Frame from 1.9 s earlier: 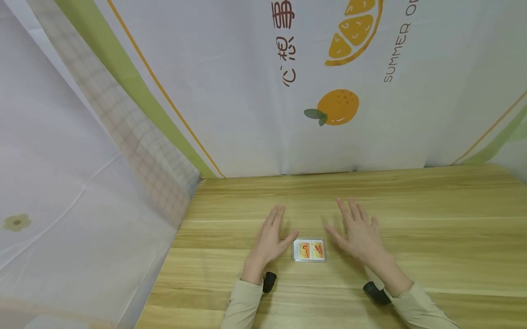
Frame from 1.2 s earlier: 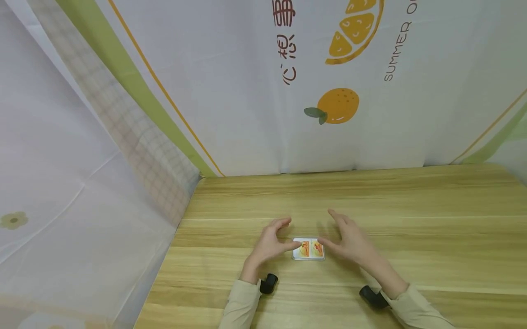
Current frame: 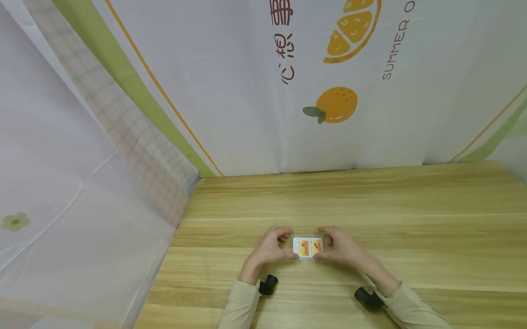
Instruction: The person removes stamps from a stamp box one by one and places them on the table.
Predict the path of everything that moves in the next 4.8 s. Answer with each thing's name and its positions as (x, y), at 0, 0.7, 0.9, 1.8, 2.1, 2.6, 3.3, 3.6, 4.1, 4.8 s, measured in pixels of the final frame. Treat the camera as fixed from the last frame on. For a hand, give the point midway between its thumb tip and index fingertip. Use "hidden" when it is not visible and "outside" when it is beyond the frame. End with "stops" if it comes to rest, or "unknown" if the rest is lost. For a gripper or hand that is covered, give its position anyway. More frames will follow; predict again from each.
right hand: (312, 244) (314, 248) (313, 247) (311, 249) (312, 250) (312, 249) (312, 248) (312, 247) (315, 246) (323, 245)

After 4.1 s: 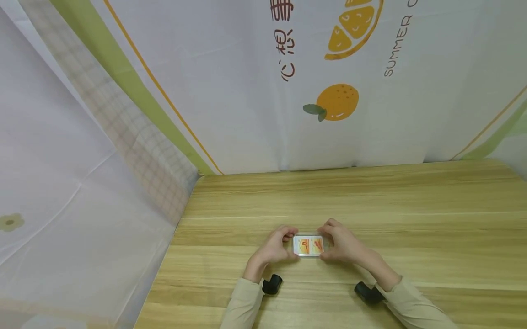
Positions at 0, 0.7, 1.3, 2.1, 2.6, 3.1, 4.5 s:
clear plastic box lid: (310, 243) (317, 242) (324, 241) (332, 241) (337, 240) (341, 240) (358, 240)
right hand: (316, 245) (324, 244) (329, 241) (337, 241) (342, 240) (347, 239) (364, 240)

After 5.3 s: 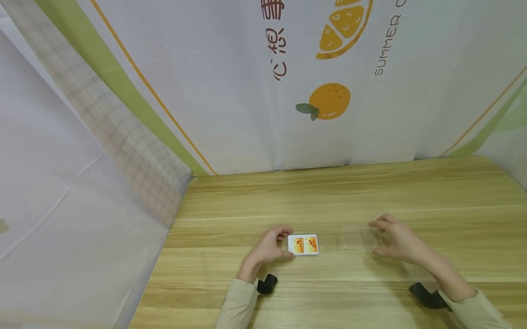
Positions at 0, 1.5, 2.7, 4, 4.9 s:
clear plastic box lid: (361, 239) (378, 239) (387, 242) stops
right hand: (367, 239) (385, 240) (393, 243) stops

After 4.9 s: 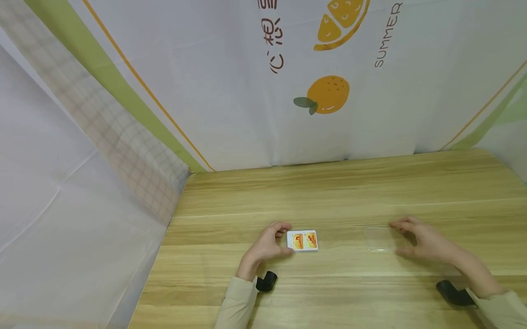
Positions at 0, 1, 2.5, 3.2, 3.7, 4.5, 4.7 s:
right hand: (390, 239) (383, 230) (358, 228) (350, 227) (342, 226) (328, 227) (325, 228)

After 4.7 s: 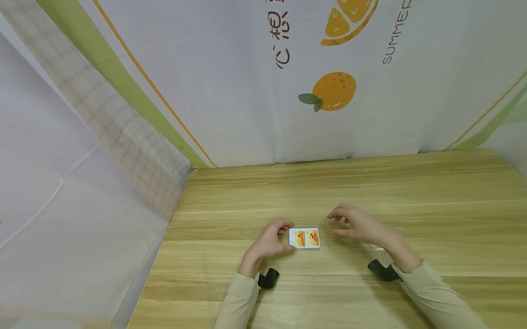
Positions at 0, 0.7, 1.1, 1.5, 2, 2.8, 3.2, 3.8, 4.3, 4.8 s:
right hand: (328, 226) (319, 229) (314, 230) (310, 233) stops

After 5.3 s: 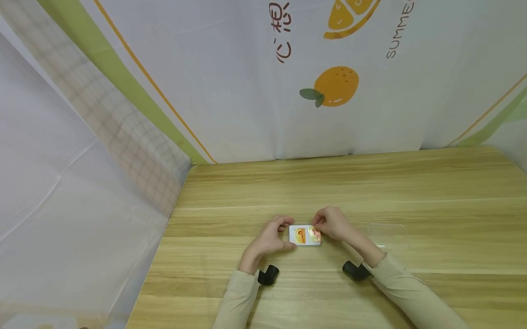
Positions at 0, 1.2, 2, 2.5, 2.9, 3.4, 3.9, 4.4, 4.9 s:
yellow and red stamp: (315, 234) (320, 229) (325, 226) (328, 225) (330, 225) (333, 225) (336, 225) (338, 225) (341, 225)
right hand: (311, 228) (317, 221) (322, 219) (325, 219) (328, 218) (331, 218) (334, 218) (336, 218) (338, 218)

